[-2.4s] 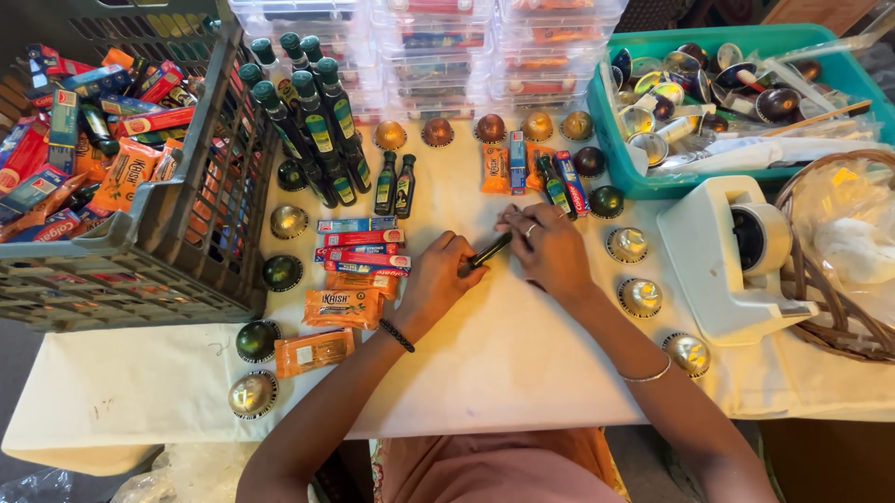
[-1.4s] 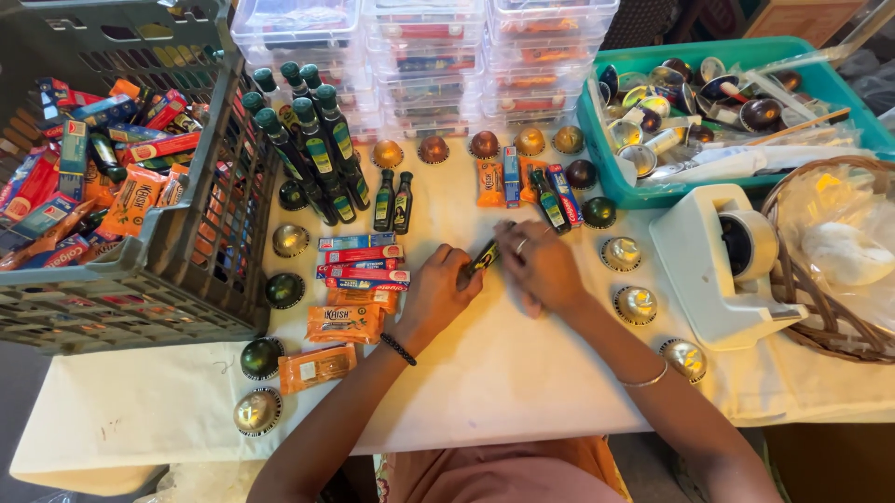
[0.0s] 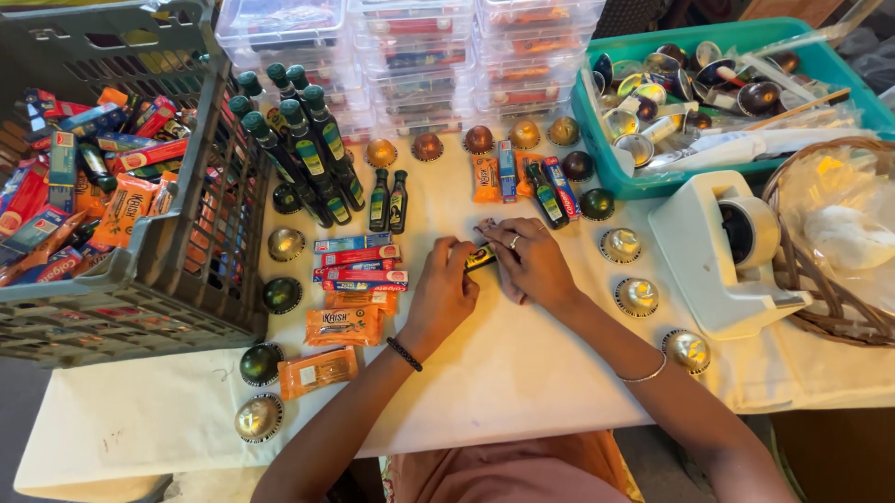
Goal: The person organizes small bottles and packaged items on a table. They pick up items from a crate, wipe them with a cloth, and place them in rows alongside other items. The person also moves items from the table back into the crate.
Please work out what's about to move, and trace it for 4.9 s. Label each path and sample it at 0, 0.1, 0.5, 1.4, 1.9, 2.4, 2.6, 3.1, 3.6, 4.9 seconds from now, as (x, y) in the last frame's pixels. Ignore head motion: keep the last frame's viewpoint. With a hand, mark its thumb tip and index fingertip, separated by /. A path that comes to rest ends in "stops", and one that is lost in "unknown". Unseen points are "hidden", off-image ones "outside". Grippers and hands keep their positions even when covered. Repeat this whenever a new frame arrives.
pink wiping cloth: (508, 277) (508, 277) (491, 257) (474, 262) (474, 244) (474, 247) (522, 271) (521, 275) (522, 271) (480, 256)
left hand: (467, 277)/(469, 246) (467, 272)/(465, 242) (459, 266)/(452, 240) (463, 266)/(460, 239) (469, 262)/(463, 244) (469, 276)/(464, 258) stops
right hand: (495, 248)/(488, 232) (496, 248)/(488, 231) (497, 253)/(487, 241) (485, 281)/(477, 269) (486, 265)/(475, 248) (484, 267)/(476, 256) (513, 242)/(506, 233) (508, 244)/(501, 231) (515, 249)/(504, 234) (486, 267)/(483, 257)

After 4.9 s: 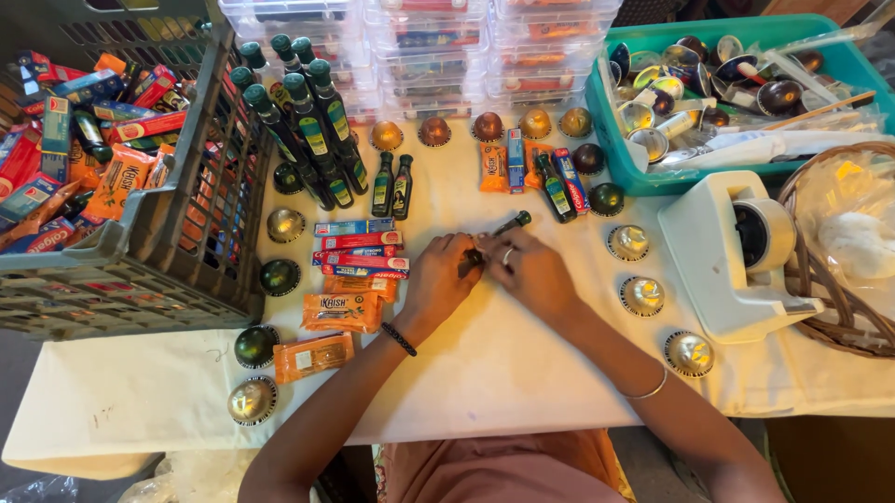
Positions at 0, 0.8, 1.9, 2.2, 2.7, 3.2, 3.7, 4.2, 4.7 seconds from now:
pink wiping cloth: (487, 246) (517, 230) (497, 257) (523, 256) (492, 251) (481, 258) (488, 245) (514, 237) (510, 232)
right hand: (493, 258)/(490, 247) (518, 240)/(518, 229) (502, 261)/(500, 255) (518, 243)/(518, 233) (504, 257)/(499, 249) (489, 278)/(478, 263) (501, 255)/(488, 236) (516, 248)/(513, 238) (515, 244)/(514, 233)

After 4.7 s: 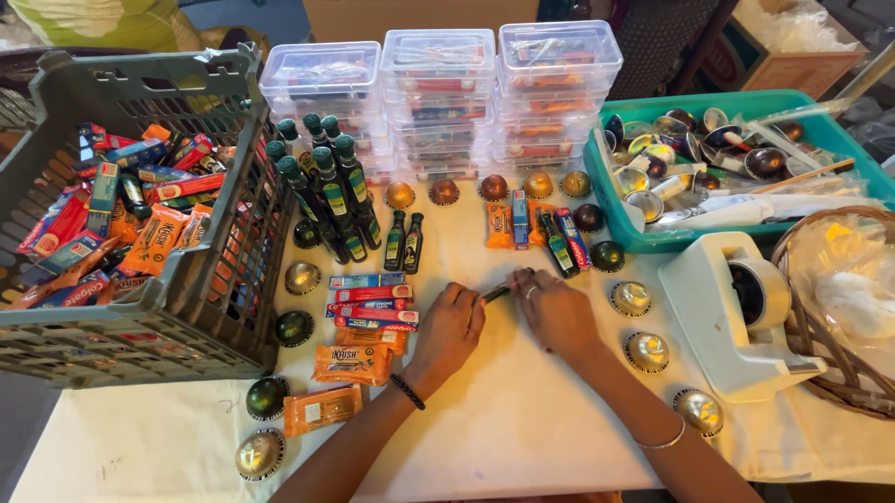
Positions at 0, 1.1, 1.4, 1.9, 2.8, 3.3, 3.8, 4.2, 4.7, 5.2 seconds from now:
small dark green oil bottle: (494, 295) (505, 289) (500, 298) (498, 296) (495, 301) (499, 304) (488, 304) (499, 307) (494, 313) (483, 295)
pink wiping cloth: (515, 285) (505, 303) (526, 292) (516, 285) (513, 288) (512, 290) (509, 293) stops
left hand: (481, 304)/(476, 302) (488, 317)/(478, 302) (489, 320)/(478, 302) (475, 312)/(478, 299) (477, 318)/(486, 299) (491, 318)/(487, 295) (484, 310)/(474, 275) (485, 324)/(495, 291) (493, 335)/(500, 281) (488, 306)/(479, 278)
right hand: (520, 296)/(519, 285) (510, 314)/(506, 299) (526, 294)/(519, 280) (537, 299)/(521, 277) (542, 307)/(515, 280) (538, 305)/(514, 283) (531, 303)/(513, 286) (535, 305)/(513, 286) (533, 307)/(513, 288) (513, 309)/(505, 277)

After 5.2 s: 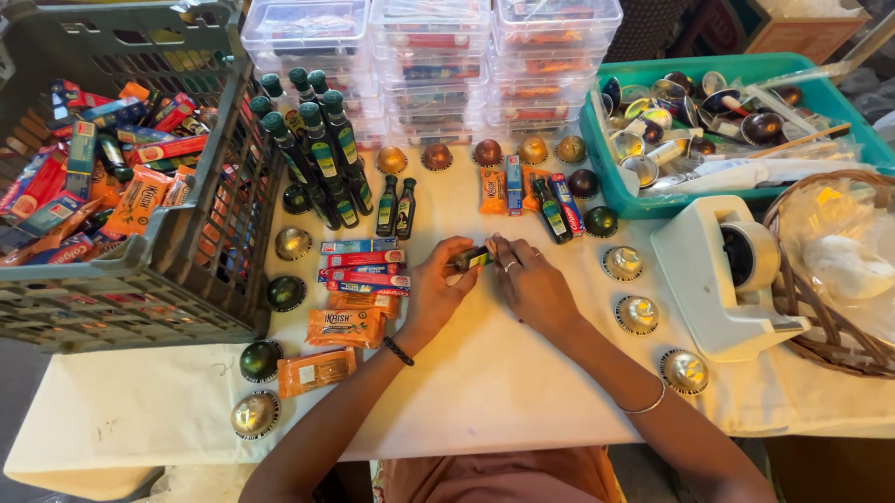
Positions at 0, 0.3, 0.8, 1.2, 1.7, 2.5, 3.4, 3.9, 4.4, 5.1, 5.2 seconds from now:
small dark green oil bottle: (474, 258) (472, 264) (488, 253) (477, 272) (491, 269) (480, 273) (493, 262) (504, 283) (489, 277) (508, 298) (502, 289)
pink wiping cloth: (496, 260) (499, 319) (467, 272) (488, 256) (511, 258) (486, 259) (525, 272) (527, 268) (507, 283) (527, 289) (520, 288)
left hand: (479, 270)/(469, 242) (468, 261)/(473, 239) (483, 298)/(470, 277) (473, 284)/(471, 262) (476, 284)/(478, 263) (476, 285)/(475, 267) (475, 279)/(474, 267) (498, 301)/(494, 282) (499, 299)/(491, 265) (505, 322)/(501, 281) (503, 317)/(495, 275)
right hand: (503, 272)/(496, 240) (487, 291)/(481, 284) (486, 300)/(462, 270) (508, 278)/(494, 262) (517, 273)/(495, 248) (498, 271)/(484, 256) (526, 244)/(514, 228) (537, 235)/(523, 228) (508, 246)/(495, 237) (534, 241)/(530, 264) (528, 242)/(523, 256)

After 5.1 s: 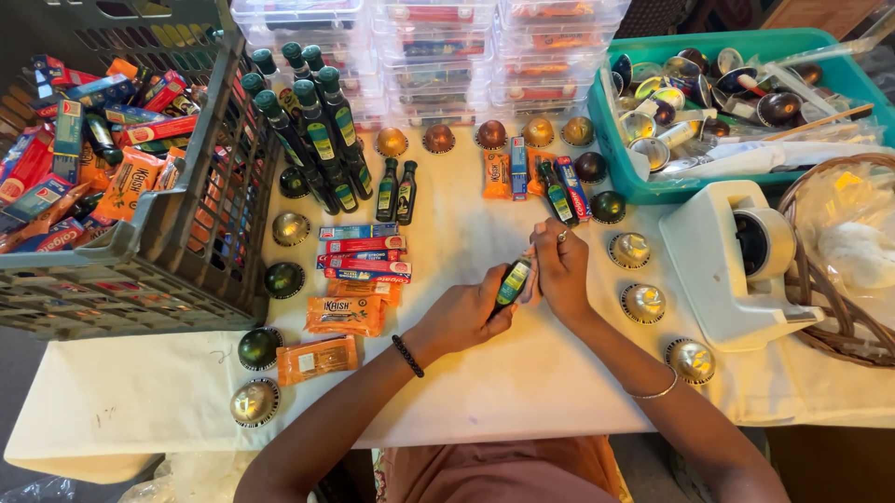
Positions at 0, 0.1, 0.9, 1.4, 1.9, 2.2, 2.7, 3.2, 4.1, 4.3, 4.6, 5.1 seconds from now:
small dark green oil bottle: (512, 285) (506, 276) (502, 262) (495, 272) (491, 265) (490, 262) (491, 266) (491, 266) (481, 264) (488, 258) (486, 261) (476, 261)
pink wiping cloth: (531, 277) (524, 275) (513, 283) (517, 287) (512, 284) (513, 282) (514, 279) (509, 286) (504, 282) stops
left hand: (509, 310)/(505, 268) (507, 304)/(499, 262) (484, 285)/(493, 251) (506, 286)/(497, 253) (477, 254)/(487, 275) (476, 252)/(487, 270) (497, 275)/(489, 259) (495, 280)/(482, 263) (470, 253)/(492, 275) (478, 258)/(489, 273) (486, 270)/(481, 257) (484, 273)/(480, 243)
right hand: (540, 227)/(535, 251) (534, 228)/(528, 243) (512, 235)/(513, 237) (512, 234)/(513, 251) (526, 235)/(506, 215) (524, 231)/(524, 232) (512, 234)/(520, 251) (508, 237)/(511, 249) (509, 254)/(521, 248) (510, 245)/(514, 245) (507, 244)/(508, 248) (491, 260)/(496, 256)

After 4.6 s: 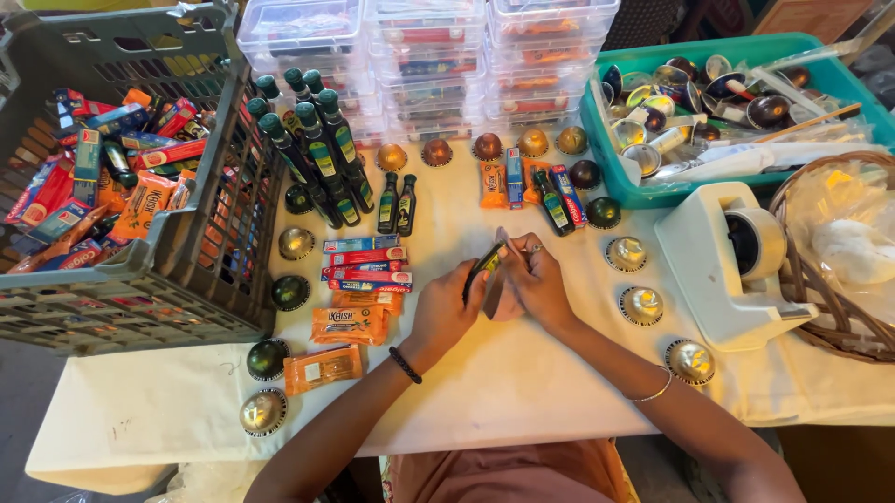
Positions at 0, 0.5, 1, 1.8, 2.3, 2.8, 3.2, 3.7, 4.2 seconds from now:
small dark green oil bottle: (484, 267) (475, 267) (479, 253) (479, 255) (478, 261) (478, 264) (478, 264) (472, 289) (486, 275)
pink wiping cloth: (503, 291) (501, 288) (506, 286) (487, 273) (492, 269) (513, 269) (513, 268) (485, 276) (504, 275)
left hand: (484, 276)/(480, 263) (483, 278)/(479, 250) (480, 279)/(485, 258) (479, 285)/(476, 269) (479, 282)/(482, 259) (483, 280)/(481, 252) (483, 281)/(483, 254) (482, 293)/(488, 284) (481, 292)/(494, 267)
right hand: (505, 250)/(507, 254) (489, 267)/(495, 262) (502, 252)/(502, 223) (482, 280)/(478, 269) (489, 269)/(491, 263) (501, 250)/(509, 249) (508, 247)/(502, 236) (485, 313)/(485, 267) (499, 299)/(501, 239)

